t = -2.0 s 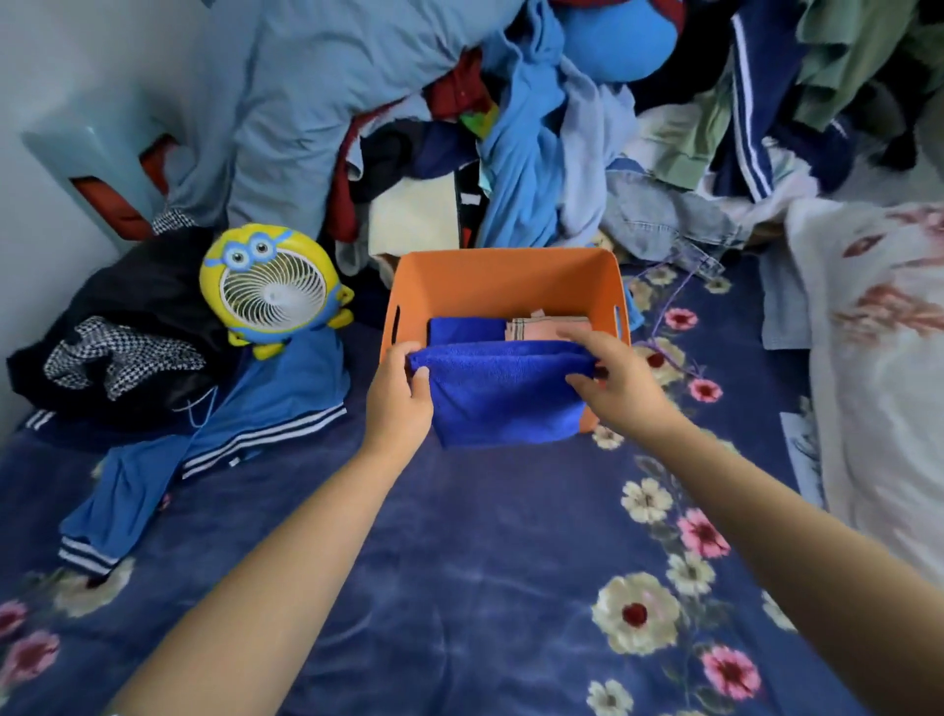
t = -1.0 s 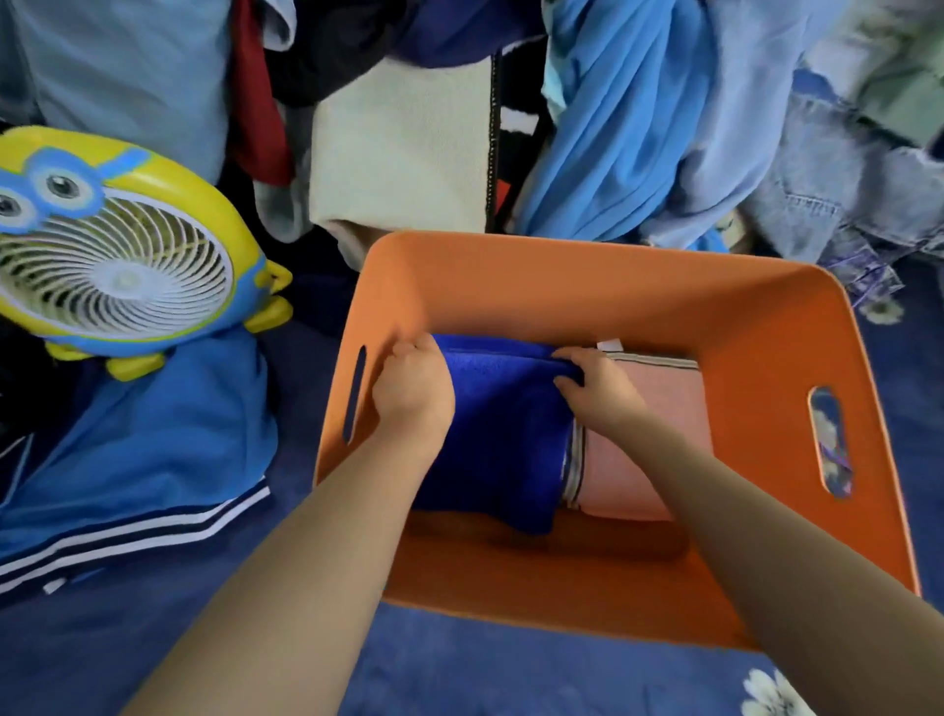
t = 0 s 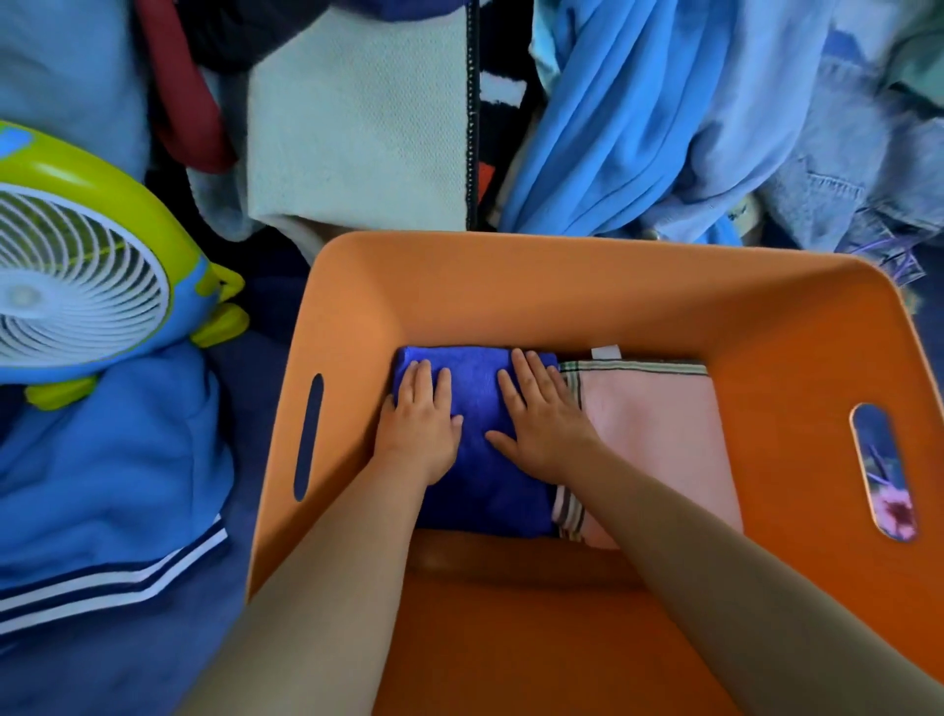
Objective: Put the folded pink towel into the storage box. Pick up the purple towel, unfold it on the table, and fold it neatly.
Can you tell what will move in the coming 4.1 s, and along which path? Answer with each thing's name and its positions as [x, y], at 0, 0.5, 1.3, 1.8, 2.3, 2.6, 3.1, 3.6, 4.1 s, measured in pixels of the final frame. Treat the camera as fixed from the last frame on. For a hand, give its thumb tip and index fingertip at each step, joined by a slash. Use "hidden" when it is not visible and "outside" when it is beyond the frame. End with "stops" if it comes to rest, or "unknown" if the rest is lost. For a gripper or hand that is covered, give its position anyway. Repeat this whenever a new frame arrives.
left hand: [459, 408]/[440, 355] [441, 394]/[441, 359] unknown
right hand: [484, 424]/[501, 359] [556, 429]/[554, 357] unknown

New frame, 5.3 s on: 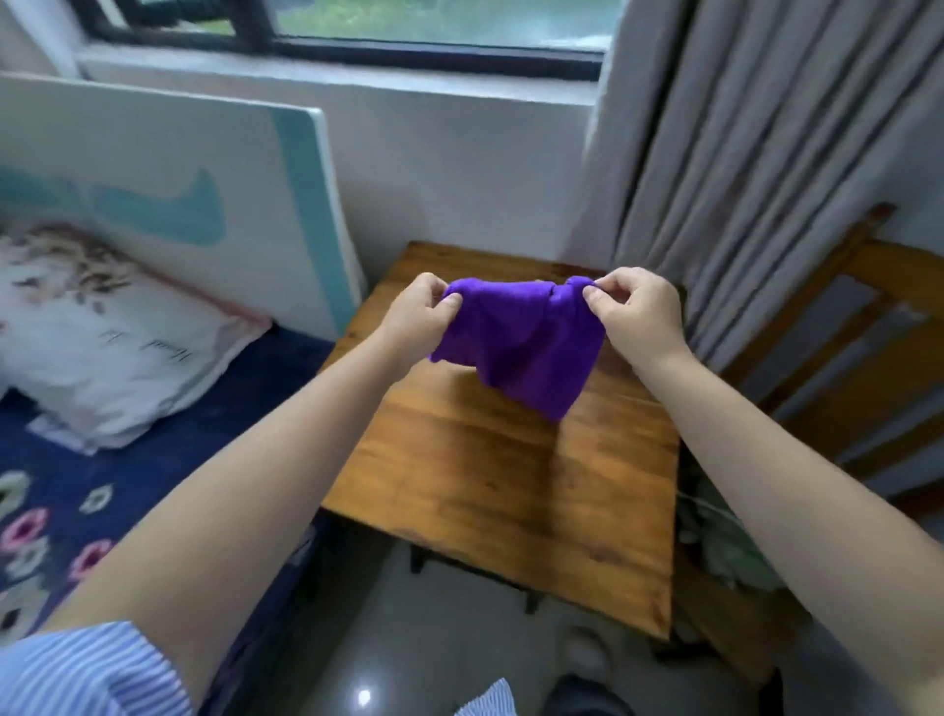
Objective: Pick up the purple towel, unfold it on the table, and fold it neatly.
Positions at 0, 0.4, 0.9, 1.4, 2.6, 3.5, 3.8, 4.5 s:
purple towel with white tag: [522, 337] [422, 417] [429, 286] [428, 342] [417, 427] [407, 420] [407, 421] [418, 425]
left hand: [458, 289]/[457, 293] [334, 368]/[324, 371] [357, 183]/[351, 185] [334, 318]/[335, 322] [384, 316]/[389, 313] [376, 299]/[365, 296] [378, 300]/[362, 299] [412, 304]/[406, 313]
right hand: [587, 286]/[586, 292] [482, 332]/[477, 337] [502, 173]/[501, 183] [459, 357]/[463, 360] [494, 346]/[509, 338] [484, 336]/[485, 341] [454, 335]/[454, 338] [509, 359]/[507, 359]

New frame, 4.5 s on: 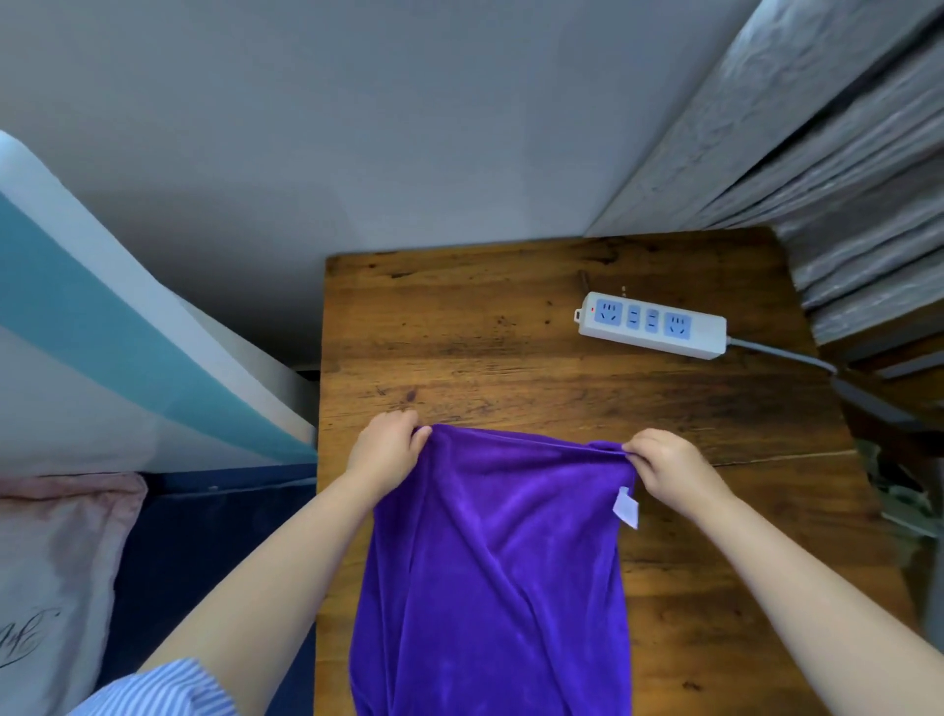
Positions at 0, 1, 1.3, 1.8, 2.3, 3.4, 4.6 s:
purple towel with white tag: [499, 576] [496, 539] [494, 551] [491, 540] [495, 538] [527, 628] outside
left hand: [426, 420]/[414, 430] [386, 424]/[385, 425] [391, 434]/[382, 434] [412, 410]/[408, 407] [407, 417]/[396, 419] [321, 505]/[307, 490] outside
right hand: [638, 477]/[633, 476] [630, 431]/[625, 430] [620, 457]/[616, 456] [614, 430]/[618, 429] [628, 398]/[628, 400] [725, 469]/[734, 466] outside

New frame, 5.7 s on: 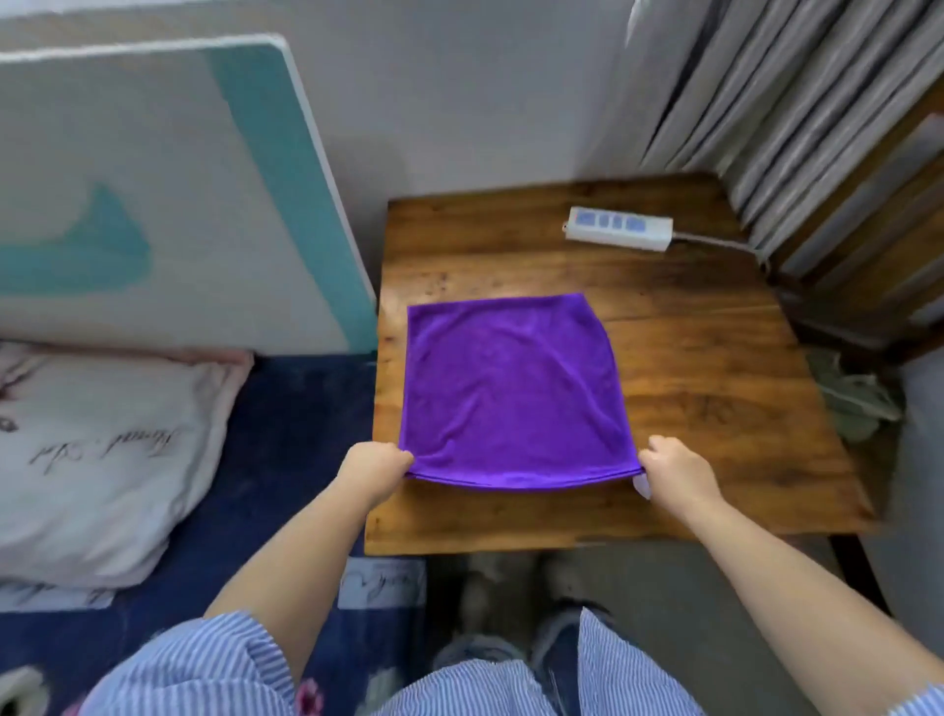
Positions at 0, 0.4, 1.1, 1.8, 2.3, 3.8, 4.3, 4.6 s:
purple towel with white tag: [512, 391] [513, 413] [514, 417] [524, 406] [515, 400] stops
left hand: [394, 465]/[395, 461] [390, 514]/[402, 503] [435, 399]/[426, 402] [504, 333]/[490, 338] [504, 340]/[488, 343] [472, 374]/[454, 368] [476, 345]/[458, 329] [465, 371]/[447, 348]
right hand: [661, 543]/[661, 505] [651, 524]/[642, 515] [616, 379]/[609, 388] [594, 318]/[590, 317] [640, 303]/[635, 307] [543, 371]/[551, 363] [553, 366]/[562, 359] [589, 395]/[601, 374]

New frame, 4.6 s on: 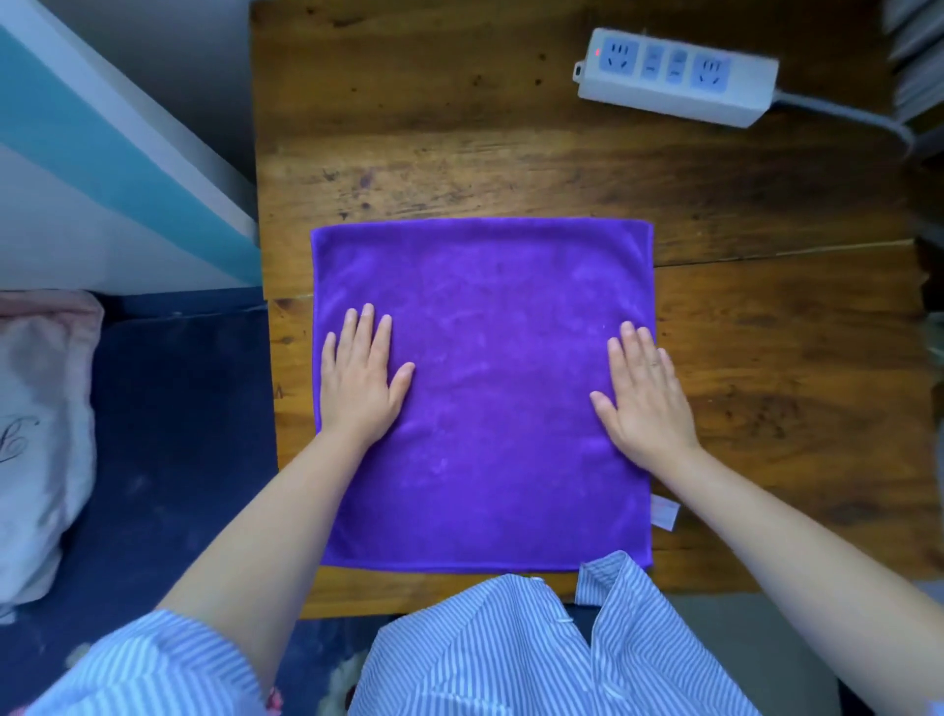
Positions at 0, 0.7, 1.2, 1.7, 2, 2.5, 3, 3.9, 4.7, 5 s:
purple towel with white tag: [485, 393] [485, 393] [481, 397] [479, 406] [476, 431] [479, 397] [486, 360] stops
left hand: [408, 359]/[380, 312] [395, 552]/[392, 500] [385, 580]/[392, 554] [375, 571]/[376, 572] [392, 562]/[372, 541] [303, 394]/[307, 382] [290, 280]/[302, 294] [323, 284]/[304, 253] [357, 356]/[326, 320] [432, 427]/[412, 406]
right hand: [595, 394]/[615, 350] [577, 543]/[593, 500] [595, 582]/[582, 568] [603, 566]/[597, 563] [598, 593]/[618, 580] [647, 388]/[638, 379] [666, 271]/[654, 263] [643, 243]/[652, 219] [581, 328]/[596, 285] [485, 444]/[493, 414]

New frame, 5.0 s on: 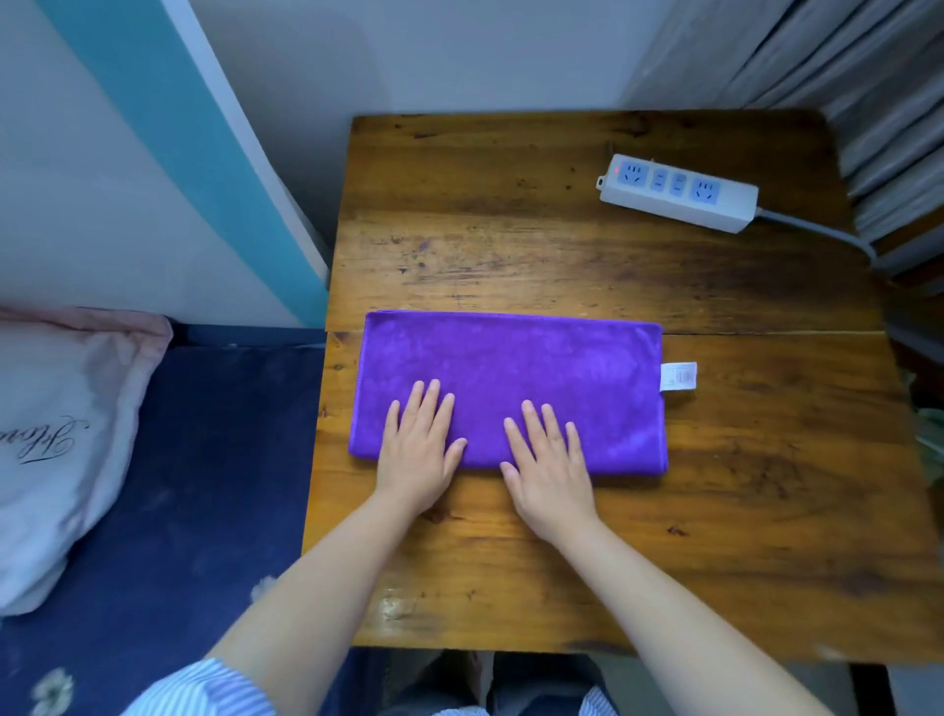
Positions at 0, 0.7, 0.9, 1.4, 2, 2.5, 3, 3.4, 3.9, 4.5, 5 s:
purple towel with white tag: [510, 391] [510, 391] [508, 395] [508, 393] [434, 383] [425, 384] [434, 383] [435, 382] [429, 374] outside outside
left hand: [459, 454]/[439, 439] [511, 426]/[499, 369] [541, 429]/[529, 375] [535, 423]/[520, 374] [288, 431]/[291, 409] [382, 434]/[361, 436] [349, 429]/[356, 403] [397, 517]/[391, 464] [378, 487]/[382, 464] outside unknown
right hand: [507, 474]/[513, 452] [627, 457]/[664, 433] [625, 451]/[652, 443] [632, 414]/[634, 418] [365, 420]/[382, 400] [447, 484]/[453, 417] [470, 484]/[457, 411] [463, 455]/[465, 439] [481, 457]/[477, 446] outside unknown

